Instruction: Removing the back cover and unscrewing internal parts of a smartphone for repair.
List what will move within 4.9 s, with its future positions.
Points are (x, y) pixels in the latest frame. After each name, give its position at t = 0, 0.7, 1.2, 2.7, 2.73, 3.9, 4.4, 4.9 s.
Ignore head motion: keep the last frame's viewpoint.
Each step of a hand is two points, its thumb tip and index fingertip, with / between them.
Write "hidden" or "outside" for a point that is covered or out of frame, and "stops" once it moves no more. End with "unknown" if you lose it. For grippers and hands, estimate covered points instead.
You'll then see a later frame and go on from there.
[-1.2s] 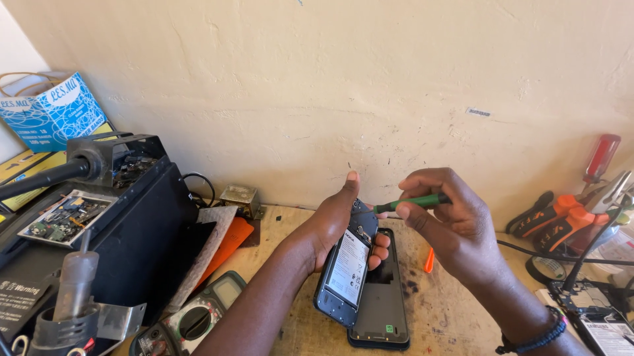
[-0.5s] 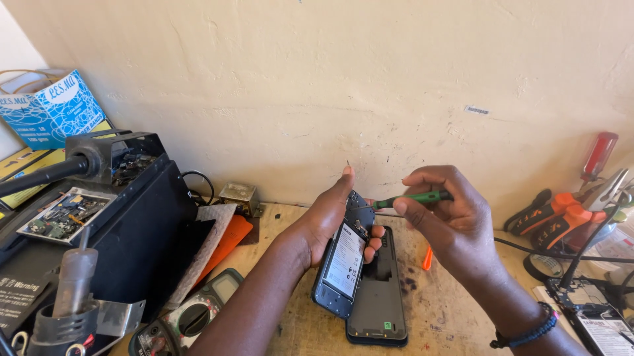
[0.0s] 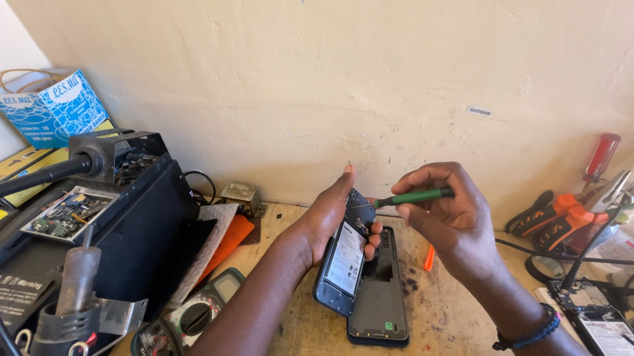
opened Nokia smartphone with exposed battery: (345, 254) (336, 248) (325, 263) (346, 255) stops
green precision screwdriver: (402, 199) (421, 201) (414, 224) (409, 201) (409, 201) (398, 207) stops
left hand: (349, 167)/(382, 205) (345, 163)/(371, 201) (375, 176)/(381, 246) (361, 162)/(397, 225) (361, 162)/(397, 225) (350, 164)/(382, 221) stops
right hand: (399, 208)/(412, 182) (420, 200)/(436, 186) (413, 223)/(416, 209) (414, 202)/(427, 192) (414, 202)/(427, 192) (402, 199)/(404, 183) (403, 199)/(401, 184) (401, 211)/(403, 185)

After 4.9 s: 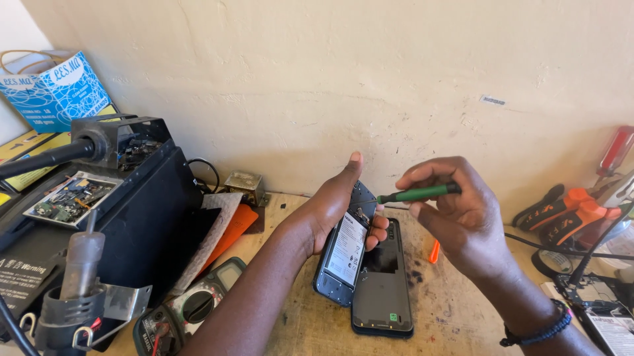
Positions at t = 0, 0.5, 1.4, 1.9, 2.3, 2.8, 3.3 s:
opened Nokia smartphone with exposed battery: (346, 244) (345, 241) (345, 241) (327, 247) (325, 253) (344, 217) (365, 225)
green precision screwdriver: (406, 196) (406, 197) (412, 192) (415, 214) (414, 216) (441, 214) (435, 273)
left hand: (354, 153)/(384, 210) (355, 153)/(384, 209) (354, 148)/(381, 205) (374, 161)/(385, 228) (380, 171)/(382, 233) (330, 127)/(382, 170) (335, 132)/(406, 169)
right hand: (409, 201)/(412, 175) (403, 198)/(414, 180) (406, 202)/(421, 180) (415, 225)/(411, 205) (415, 227)/(412, 206) (444, 202)/(433, 182) (412, 232)/(417, 238)

